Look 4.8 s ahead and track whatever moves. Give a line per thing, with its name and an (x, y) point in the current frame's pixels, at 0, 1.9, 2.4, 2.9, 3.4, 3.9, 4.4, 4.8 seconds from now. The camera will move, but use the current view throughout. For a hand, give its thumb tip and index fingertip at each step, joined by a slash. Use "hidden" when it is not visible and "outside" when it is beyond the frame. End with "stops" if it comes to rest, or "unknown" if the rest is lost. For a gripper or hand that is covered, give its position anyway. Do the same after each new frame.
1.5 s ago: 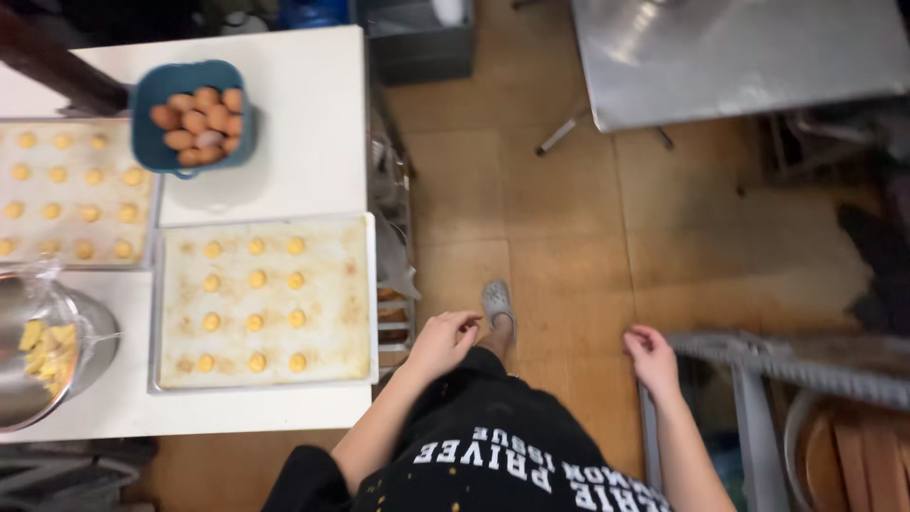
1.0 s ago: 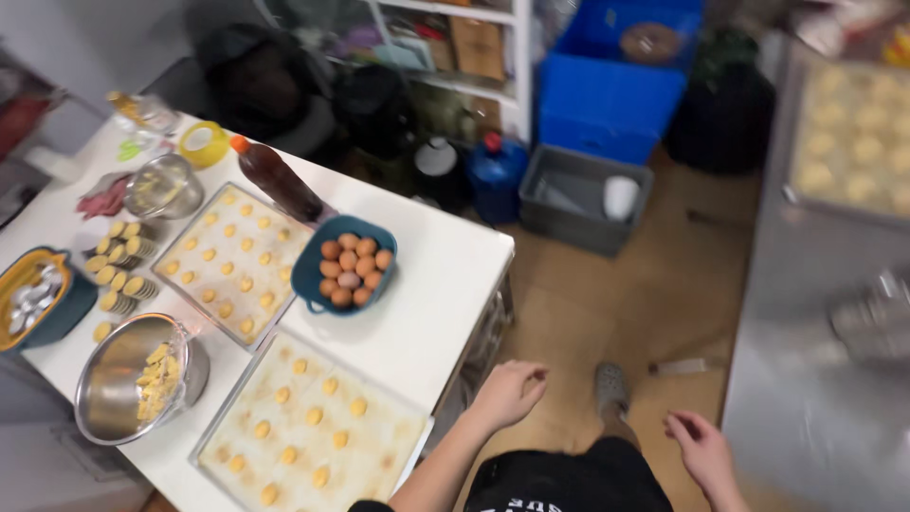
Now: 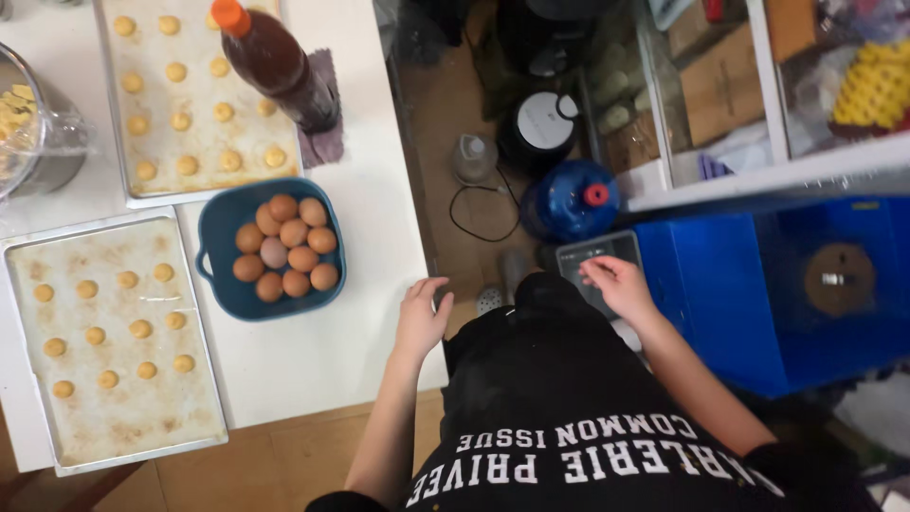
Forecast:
left hand: (454, 288)/(449, 272) outside outside outside (375, 157)/(352, 174) (595, 331)/(599, 349) (509, 460)/(506, 474) outside

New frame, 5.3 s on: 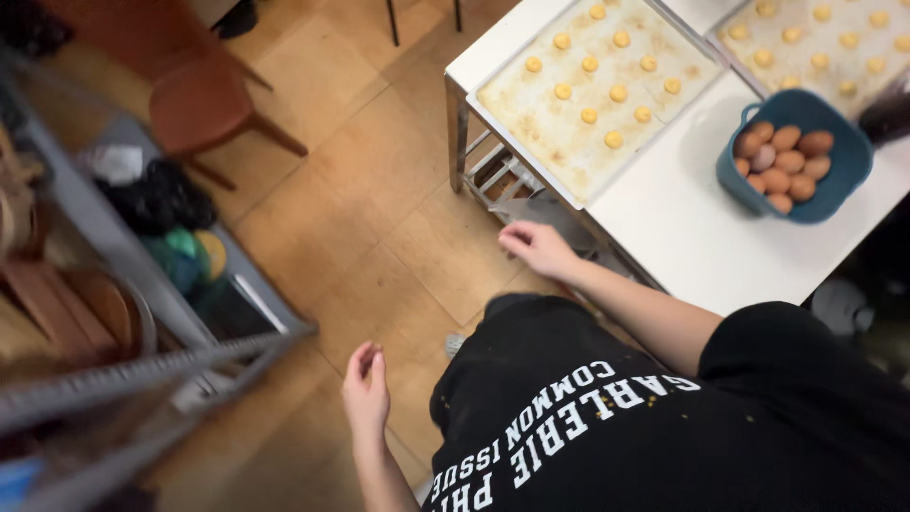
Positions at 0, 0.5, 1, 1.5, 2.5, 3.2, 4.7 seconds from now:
steel mixing bowl with yellow dough: outside outside outside outside (655, 161) (709, 227) hidden
baking tray with twenty dough puffs: (818, 50) (818, 50) (818, 50) (818, 50) (818, 50) (818, 50) outside
left hand: (380, 352)/(372, 341) (344, 168)/(345, 158) (344, 31)/(353, 33) outside outside outside outside
right hand: (498, 235)/(495, 236) (562, 64)/(560, 67) outside outside (562, 153)/(556, 139) (681, 247)/(674, 268) outside

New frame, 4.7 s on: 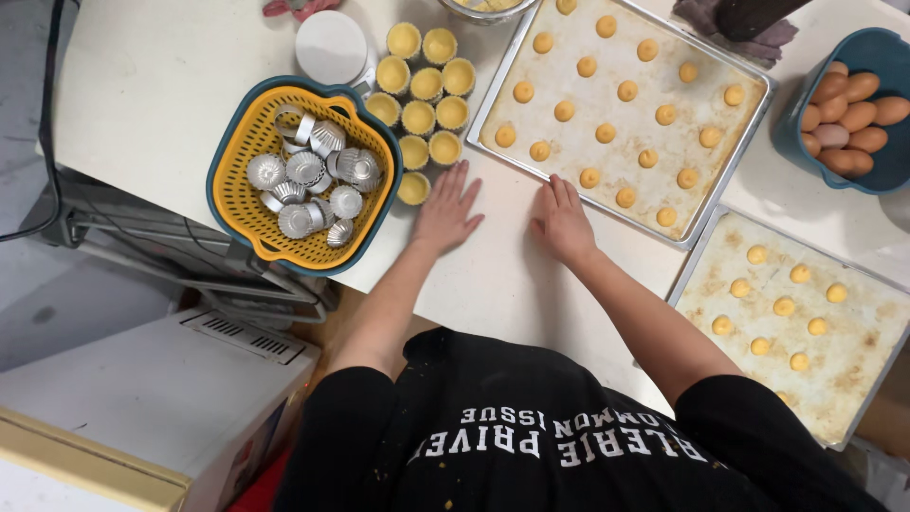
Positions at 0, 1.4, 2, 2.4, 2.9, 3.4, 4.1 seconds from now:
baking tray with twenty dough puffs: (621, 114) (583, 91) stops
white freezer lid with yellow trim: (78, 472) (78, 472) (78, 472) (139, 384) outside (7, 101) (7, 101)
left hand: (495, 210)/(488, 164) (369, 323)/(376, 323) (198, 459)/(210, 450) (181, 456)/(193, 431) outside outside outside
right hand: (524, 217)/(540, 164) (510, 211)/(503, 199) (363, 251)/(347, 241) (263, 265)/(259, 259) (183, 336)/(190, 329) (134, 387)/(155, 384) (118, 382)/(125, 377)

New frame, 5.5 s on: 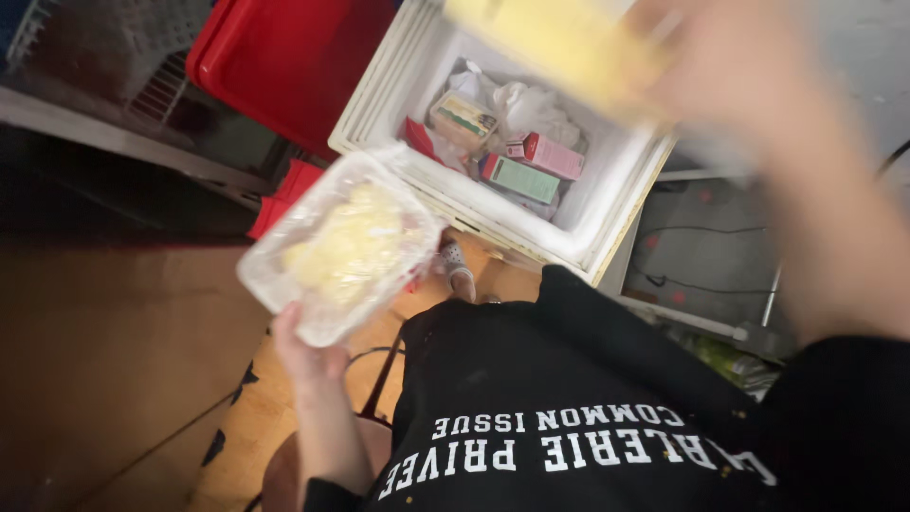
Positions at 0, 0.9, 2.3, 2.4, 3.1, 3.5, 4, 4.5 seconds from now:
white freezer lid with yellow trim: (569, 43) outside stops
clear plastic container of dough discs: (341, 245) (536, 209) (688, 464) (721, 493) (729, 442) (803, 479) (806, 505) (796, 499)
clear plastic wrap: (348, 239) (534, 221) (663, 387) (681, 422) (700, 367) (788, 404) (824, 436) (824, 436)
left hand: (290, 302)/(297, 260) (492, 199)/(494, 160) (673, 411)/(700, 399) (697, 450)/(721, 435) (745, 413)/(748, 392) (836, 466)/(832, 443) (865, 408)/(814, 424) (798, 392)/(781, 385)
right hand: (644, 94)/(663, 25) (611, 219)/(596, 213) (634, 378)/(645, 364) outside outside/(908, 508) outside outside outside

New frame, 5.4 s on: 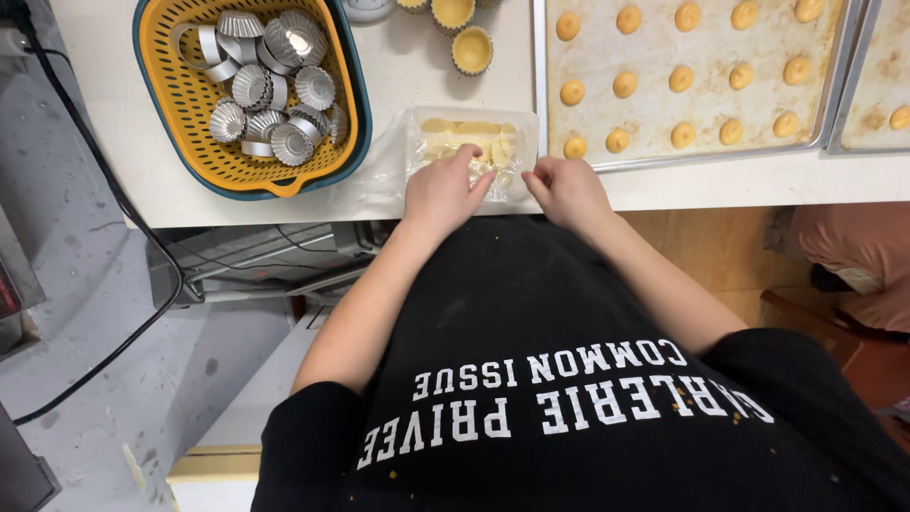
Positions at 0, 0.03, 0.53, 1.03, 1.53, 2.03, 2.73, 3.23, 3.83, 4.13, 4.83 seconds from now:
clear plastic container of dough discs: (472, 154) (472, 153) (470, 151) (487, 133) (488, 135) (485, 133) stops
clear plastic wrap: (405, 168) (404, 168) (397, 167) (413, 200) (405, 182) (394, 169) stops
flat yellow dough disc: hidden hidden hidden hidden hidden hidden hidden (548, 134) outside outside outside
flat yellow dough disc: hidden hidden hidden hidden hidden hidden hidden (541, 136) (506, 115) (495, 123) (495, 119)
left hand: (495, 170)/(478, 145) (496, 171)/(481, 146) (519, 178)/(495, 174) (394, 224)/(380, 222) (366, 208)/(355, 192) (412, 202)/(403, 176) (464, 183)/(460, 164) (521, 129)/(536, 125) (490, 115)/(495, 112) (483, 123)/(487, 120) (481, 119)/(484, 114)
right hand: (522, 172)/(536, 183) (524, 170)/(537, 180) (525, 125)/(540, 141) (537, 76)/(552, 84) (516, 135)/(525, 99) (537, 108)/(536, 96) (524, 106)/(525, 106) (550, 162)/(550, 98) outside outside outside

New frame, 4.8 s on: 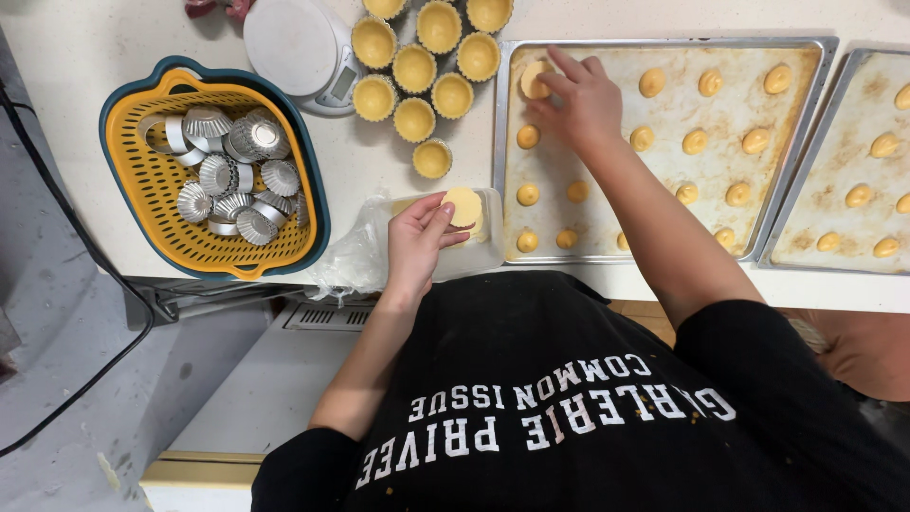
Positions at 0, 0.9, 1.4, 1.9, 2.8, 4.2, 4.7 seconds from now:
flat yellow dough disc: (461, 206) (602, 84) (599, 77) (598, 77) (591, 92) stops
left hand: (448, 206)/(453, 194) (476, 191)/(483, 176) (472, 197)/(481, 182) (467, 197)/(476, 184) (364, 248)/(372, 229) (486, 241)/(520, 235) (502, 251)/(529, 226)
right hand: (525, 95)/(532, 68) (584, 101)/(596, 75) (580, 88)/(588, 68) (579, 90)/(589, 69) (439, 224)/(457, 181) (493, 292)/(506, 237) (515, 303)/(516, 242)

